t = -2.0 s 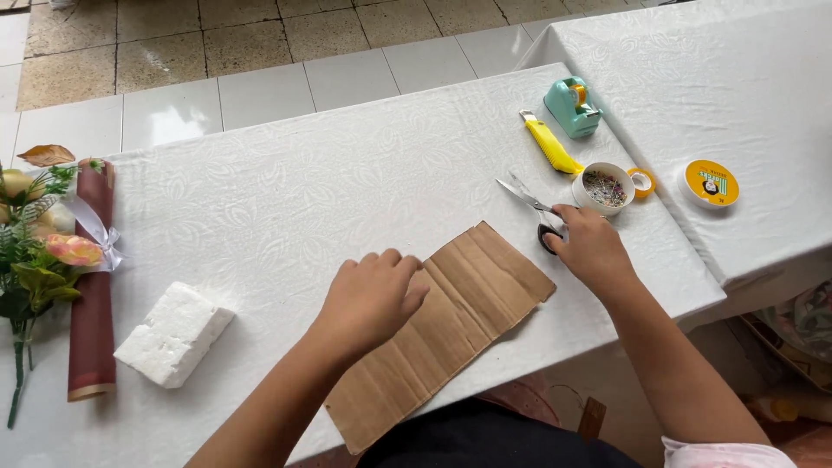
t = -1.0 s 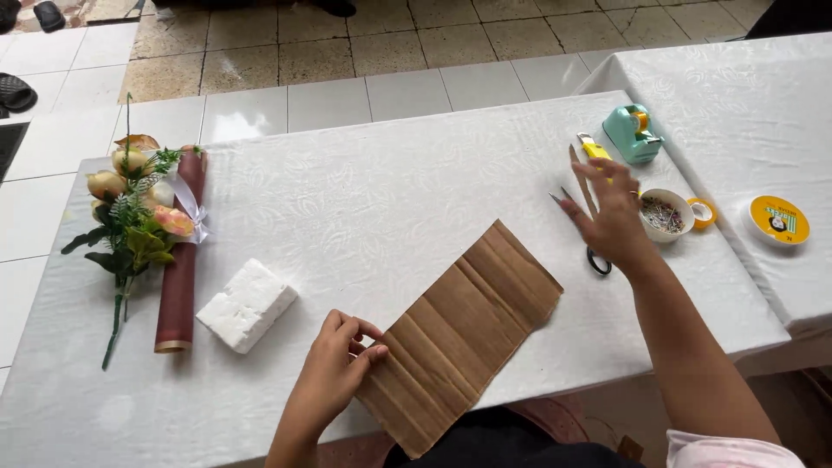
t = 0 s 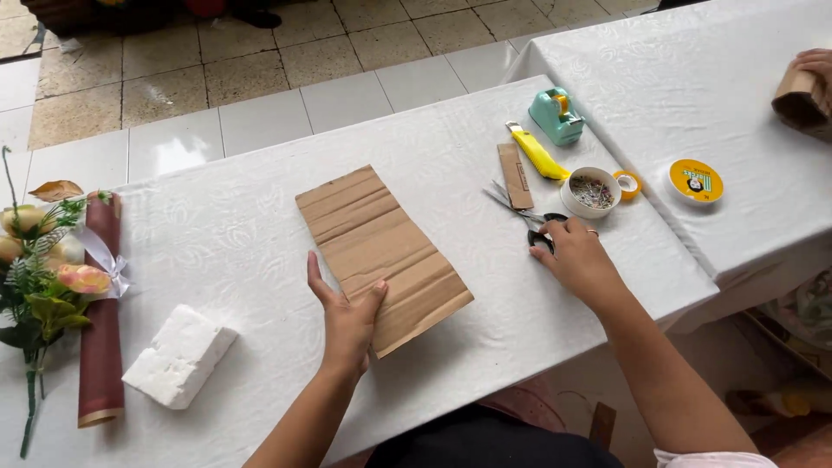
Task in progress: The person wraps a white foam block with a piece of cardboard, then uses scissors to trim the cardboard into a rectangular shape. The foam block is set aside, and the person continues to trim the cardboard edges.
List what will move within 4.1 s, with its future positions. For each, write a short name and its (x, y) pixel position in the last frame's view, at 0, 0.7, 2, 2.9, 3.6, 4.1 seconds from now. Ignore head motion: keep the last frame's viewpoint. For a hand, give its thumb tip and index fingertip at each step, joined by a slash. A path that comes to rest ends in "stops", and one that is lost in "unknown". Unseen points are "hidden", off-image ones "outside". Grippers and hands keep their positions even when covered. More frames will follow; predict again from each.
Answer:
large brown cardboard sheet: (382, 260) (339, 211) (431, 246) (410, 318) (411, 289) (308, 231)
black-handled scissors: (526, 217) (521, 220) (555, 161) (487, 262) (505, 266) (507, 254)
left hand: (382, 283)/(308, 252) (364, 256)/(336, 227) (381, 309)/(403, 284) (354, 298)/(352, 293) (326, 280)/(314, 215) (385, 312)/(385, 324)
right hand: (537, 249)/(546, 232) (539, 251)/(537, 219) (547, 181)/(538, 167) (486, 285)/(482, 269) (496, 285)/(496, 269) (464, 270)/(483, 248)

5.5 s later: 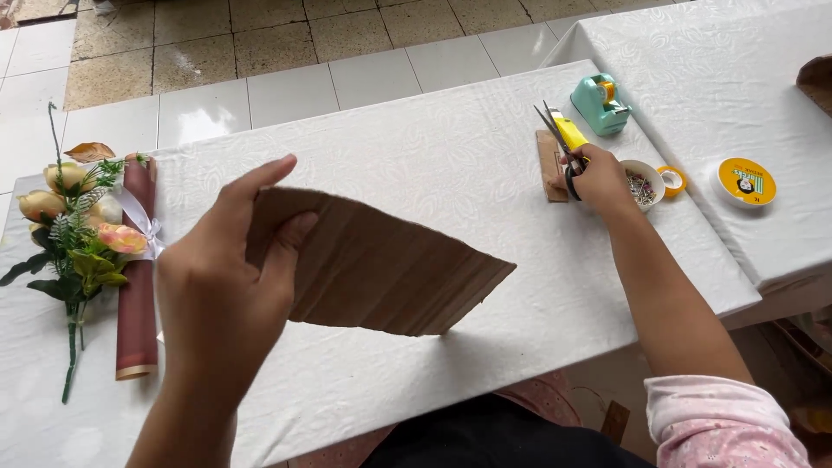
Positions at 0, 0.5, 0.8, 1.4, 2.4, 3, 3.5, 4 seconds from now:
large brown cardboard sheet: (377, 270) (402, 237) (405, 236) (396, 216) (415, 219) stops
black-handled scissors: (567, 152) (556, 177) (523, 213) (508, 219) (512, 294) stops
left hand: (298, 215)/(283, 169) (342, 153)/(342, 122) (289, 144)/(213, 128) (383, 232)/(308, 205) (418, 266)/(401, 226) stops
right hand: (568, 178)/(563, 166) (537, 212)/(532, 192) (487, 250)/(498, 221) (482, 242)/(491, 223) (494, 325)/(497, 319) (500, 330)/(495, 316) (497, 321)/(498, 312) (494, 324)/(498, 317)

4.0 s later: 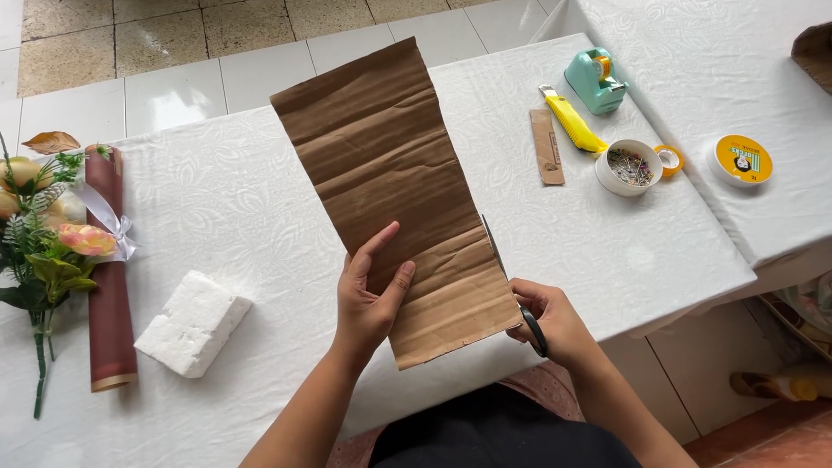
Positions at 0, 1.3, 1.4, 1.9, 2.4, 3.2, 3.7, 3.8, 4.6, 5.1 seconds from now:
large brown cardboard sheet: (400, 208) (407, 214) (407, 214) (406, 215) (416, 221) (425, 225) (427, 226) (429, 225) (436, 233) (422, 244)
black-handled scissors: (510, 285) (508, 279) (508, 280) (509, 282) (510, 274) (510, 264) (510, 266) (511, 262) (513, 261) (504, 280)
left hand: (411, 269)/(393, 226) (416, 274)/(398, 227) (416, 275)/(396, 228) (416, 274)/(394, 227) (422, 279)/(404, 232) (428, 285)/(412, 235) (429, 286)/(412, 235) (432, 286)/(415, 236) (435, 290)/(419, 240) (409, 268)/(400, 246)
right hand: (490, 320)/(493, 311) (479, 314)/(481, 296) (476, 315)/(477, 293) (474, 317)/(476, 292) (477, 312)/(479, 286) (478, 305)/(481, 281) (478, 308)/(479, 286) (477, 306)/(481, 284) (481, 299)/(483, 280) (475, 311)/(479, 297)

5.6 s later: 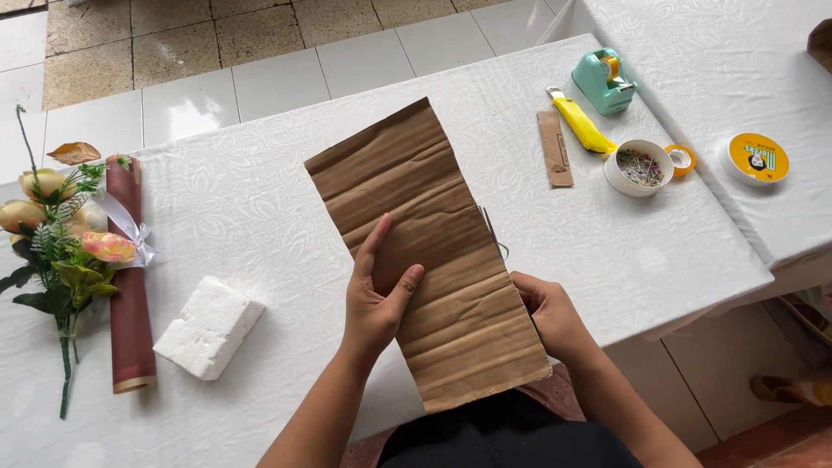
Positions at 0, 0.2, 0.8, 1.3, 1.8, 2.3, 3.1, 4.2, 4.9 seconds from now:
large brown cardboard sheet: (428, 257) (437, 268) (437, 271) (448, 280) (443, 279) (452, 285) (440, 277) (433, 304) (441, 312)
black-handled scissors: (504, 264) (510, 264) (506, 266) (512, 259) (510, 266) (514, 259) (507, 264) (497, 285) (496, 270)
left hand: (417, 267)/(382, 216) (424, 274)/(393, 220) (423, 276)/(393, 221) (434, 283)/(405, 226) (430, 282)/(404, 225) (437, 288)/(411, 228) (412, 268)/(416, 245) (404, 263)/(379, 217) (417, 272)/(396, 222)
right hand: (479, 314)/(482, 294) (480, 311)/(485, 292) (481, 313)/(484, 296) (481, 307)/(484, 285) (481, 310)/(483, 290) (483, 305)/(489, 288) (479, 304)/(484, 289) (459, 308)/(464, 288) (460, 295)/(471, 284)

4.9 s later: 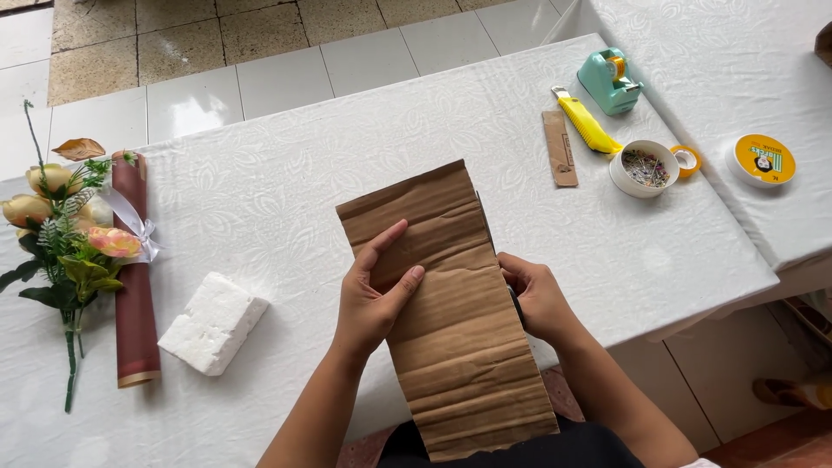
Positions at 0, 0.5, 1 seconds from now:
black-handled scissors: (502, 270) (497, 264) (497, 252)

